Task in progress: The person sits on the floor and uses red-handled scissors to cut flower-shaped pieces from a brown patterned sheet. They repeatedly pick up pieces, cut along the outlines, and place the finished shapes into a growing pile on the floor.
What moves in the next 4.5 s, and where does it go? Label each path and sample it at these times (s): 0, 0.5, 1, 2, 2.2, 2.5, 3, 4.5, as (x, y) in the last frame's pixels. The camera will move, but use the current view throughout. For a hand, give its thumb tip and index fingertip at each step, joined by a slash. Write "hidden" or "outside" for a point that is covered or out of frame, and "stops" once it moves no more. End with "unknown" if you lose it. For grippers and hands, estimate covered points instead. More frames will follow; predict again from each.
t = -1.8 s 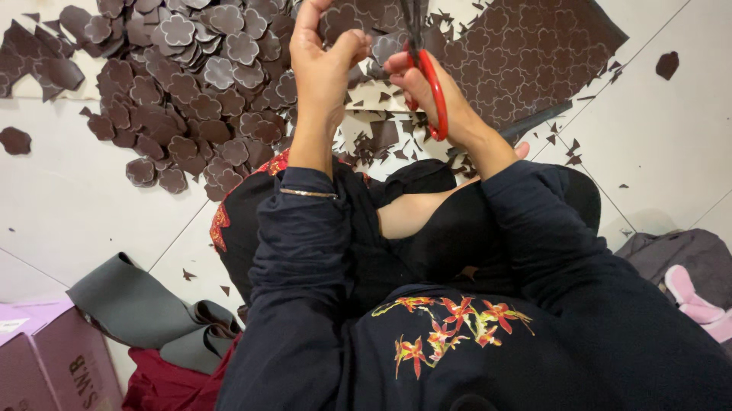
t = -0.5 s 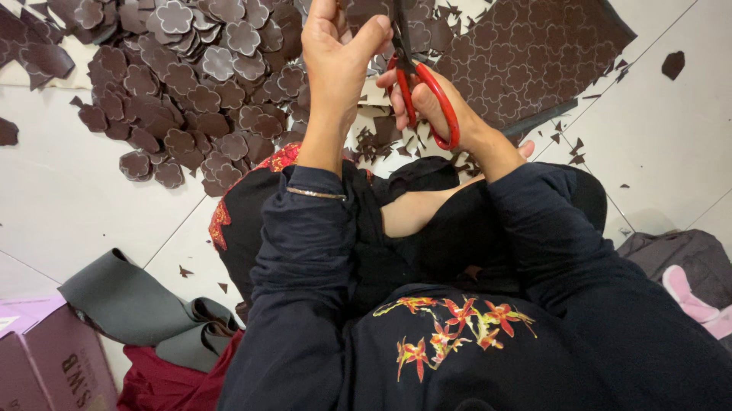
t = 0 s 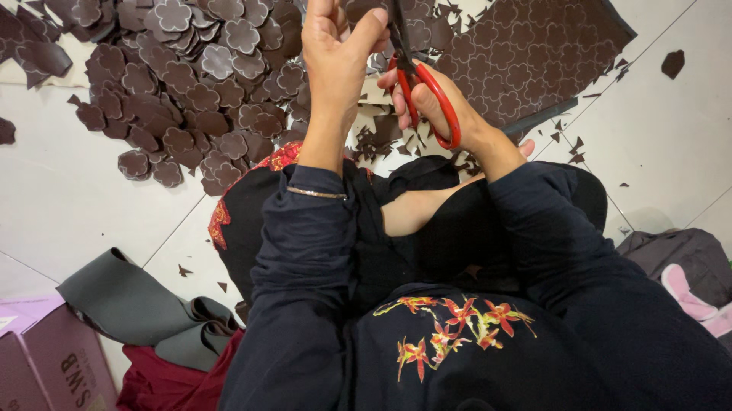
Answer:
right hand: (424, 89)/(384, 83) (430, 91)/(387, 85) (439, 92)/(395, 95) (438, 91)/(394, 98) (442, 86)/(400, 101) (436, 85)/(402, 99) (431, 86)/(402, 100) (431, 94)/(393, 78)

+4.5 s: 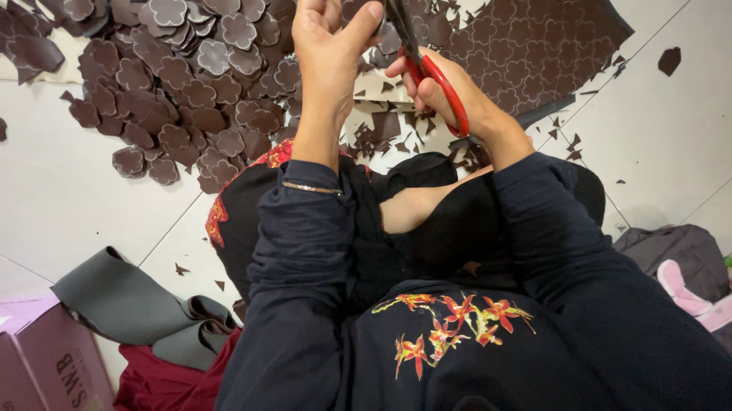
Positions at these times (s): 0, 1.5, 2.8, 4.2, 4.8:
left hand: (374, 7)/outside (377, 12)/outside (382, 13)/outside (379, 12)/(374, 22) (378, 14)/(371, 29)
right hand: (429, 91)/(391, 74) (444, 85)/(422, 91) (433, 78)/(408, 99) (427, 95)/(397, 76) (434, 94)/(395, 84)

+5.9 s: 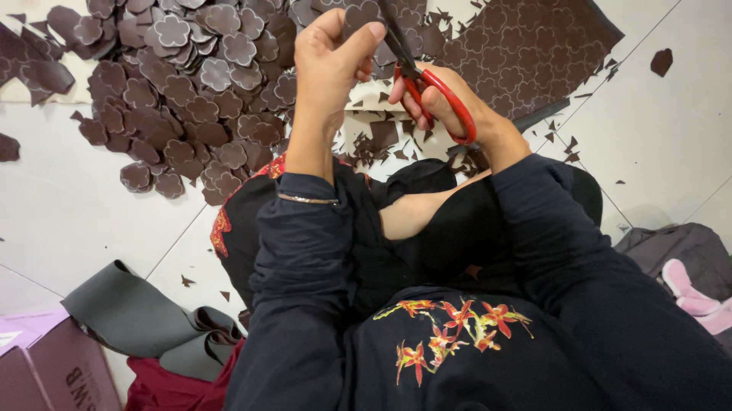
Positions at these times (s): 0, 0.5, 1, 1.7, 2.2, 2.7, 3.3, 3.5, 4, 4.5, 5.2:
red-handled scissors: (414, 75) (415, 73) (427, 53) (446, 44) (458, 28) (426, 56) (414, 68) stops
brown flower-outlined piece: (363, 18) (365, 19) (366, 19) (412, 58) (369, 42) (362, 11) (374, 15) (375, 14) (377, 15) (377, 15) (366, 15)
left hand: (376, 27)/(370, 37) (383, 23)/(376, 26) (379, 30)/(383, 25) (401, 58)/(399, 55) (378, 39)/(362, 3) (366, 24)/(361, 12) (380, 20)/(370, 14) (382, 21)/(373, 12) (386, 21)/(380, 14) (387, 23)/(379, 17) (373, 22)/(373, 6)
right hand: (435, 95)/(398, 101) (433, 97)/(407, 102) (424, 74)/(411, 76) (420, 58)/(428, 48) (433, 38)/(434, 27) (403, 76)/(405, 62) (405, 89)/(390, 76) (412, 91)/(390, 76) (428, 84)/(397, 89) (424, 81)/(399, 90) (431, 83)/(415, 96)

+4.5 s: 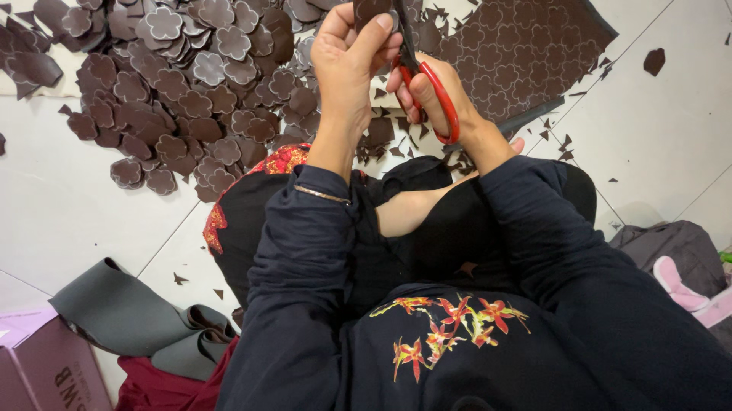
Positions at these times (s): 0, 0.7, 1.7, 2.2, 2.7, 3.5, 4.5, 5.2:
red-handled scissors: (413, 64) (416, 62) (411, 61) (411, 61) (411, 62) (414, 58) (418, 62) (460, 39)
brown flower-outlined piece: (373, 11) (362, 11) (368, 14) (372, 15) (373, 11) (374, 7) (362, 13) (275, 31)
left hand: (383, 20)/(375, 13) (369, 18)/(369, 2) (365, 21)/(362, 11) (371, 22)/(364, 14) (371, 23)/(366, 10) (368, 21)/(365, 7) (353, 15)/(351, 5) (248, 6)/(234, 0)
right hand: (421, 78)/(395, 88) (427, 80)/(411, 94) (404, 79)/(386, 70) (409, 79)/(384, 67) (409, 84)/(381, 71) (423, 78)/(400, 85) (429, 83)/(427, 98) (488, 5)/(439, 50)

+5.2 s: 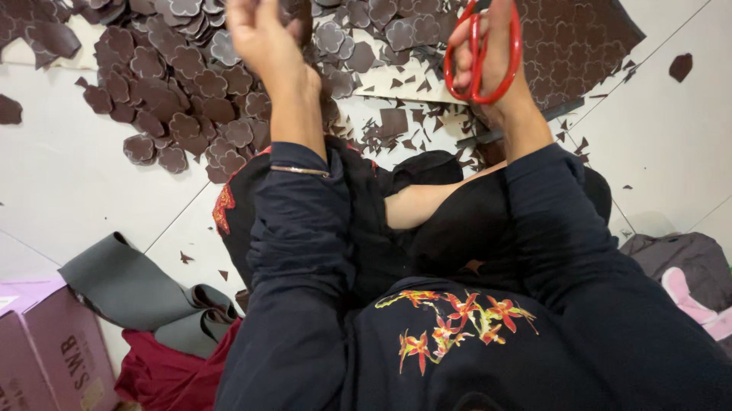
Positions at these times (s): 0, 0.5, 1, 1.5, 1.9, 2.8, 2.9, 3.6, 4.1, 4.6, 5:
red-handled scissors: (480, 34) (479, 32) (469, 33) (473, 24) (432, 44) (431, 49) (432, 49) (438, 43) (429, 51) stops
brown flower-outlined piece: hidden hidden (354, 14) (380, 7) outside (397, 6) (398, 7) (395, 8) (395, 8) (399, 10) (401, 10)
left hand: outside (387, 49)/outside (372, 40)/(373, 26) outside outside outside outside outside outside outside outside
right hand: (511, 0)/(457, 44) outside/(459, 39) outside/(445, 44) (450, 18)/(444, 35) (417, 56)/(412, 57) (428, 63)/(411, 66) (432, 61)/(411, 67) (433, 48)/(423, 72) (423, 75)/(408, 61) (427, 71)/(408, 69) (432, 70)/(411, 70)

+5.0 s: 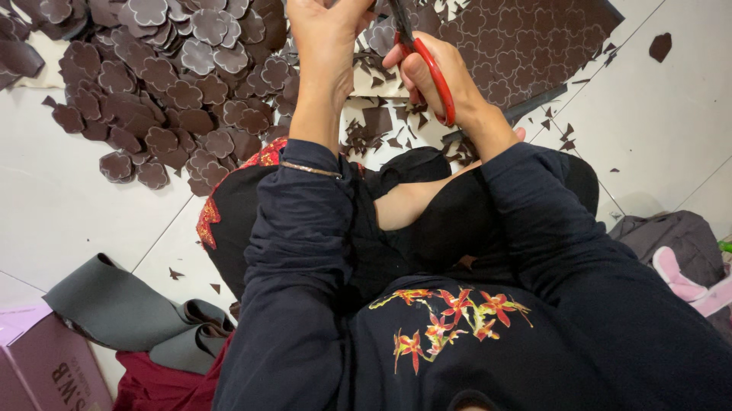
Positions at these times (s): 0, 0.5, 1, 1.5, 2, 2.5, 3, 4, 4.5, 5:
red-handled scissors: (409, 43) (409, 44) (410, 44) (412, 44) (439, 26) (446, 20) (414, 38) (414, 39) (416, 41) (419, 43)
brown flower-outlined piece: (379, 5) (379, 6) (381, 8) (382, 8) (395, 14) (396, 15) (379, 8) (380, 8) hidden hidden
left hand: outside outside outside outside (390, 4)/outside (384, 7)/outside outside outside/(359, 1) outside outside/(356, 1)
right hand: (414, 65)/(393, 66) (419, 61)/(397, 72) (430, 63)/(395, 74) (427, 58)/(410, 82) (410, 36)/(413, 37) (428, 22)/(412, 27) (411, 61)/(388, 52) (420, 67)/(388, 60) (429, 62)/(403, 72) (431, 65)/(421, 81)

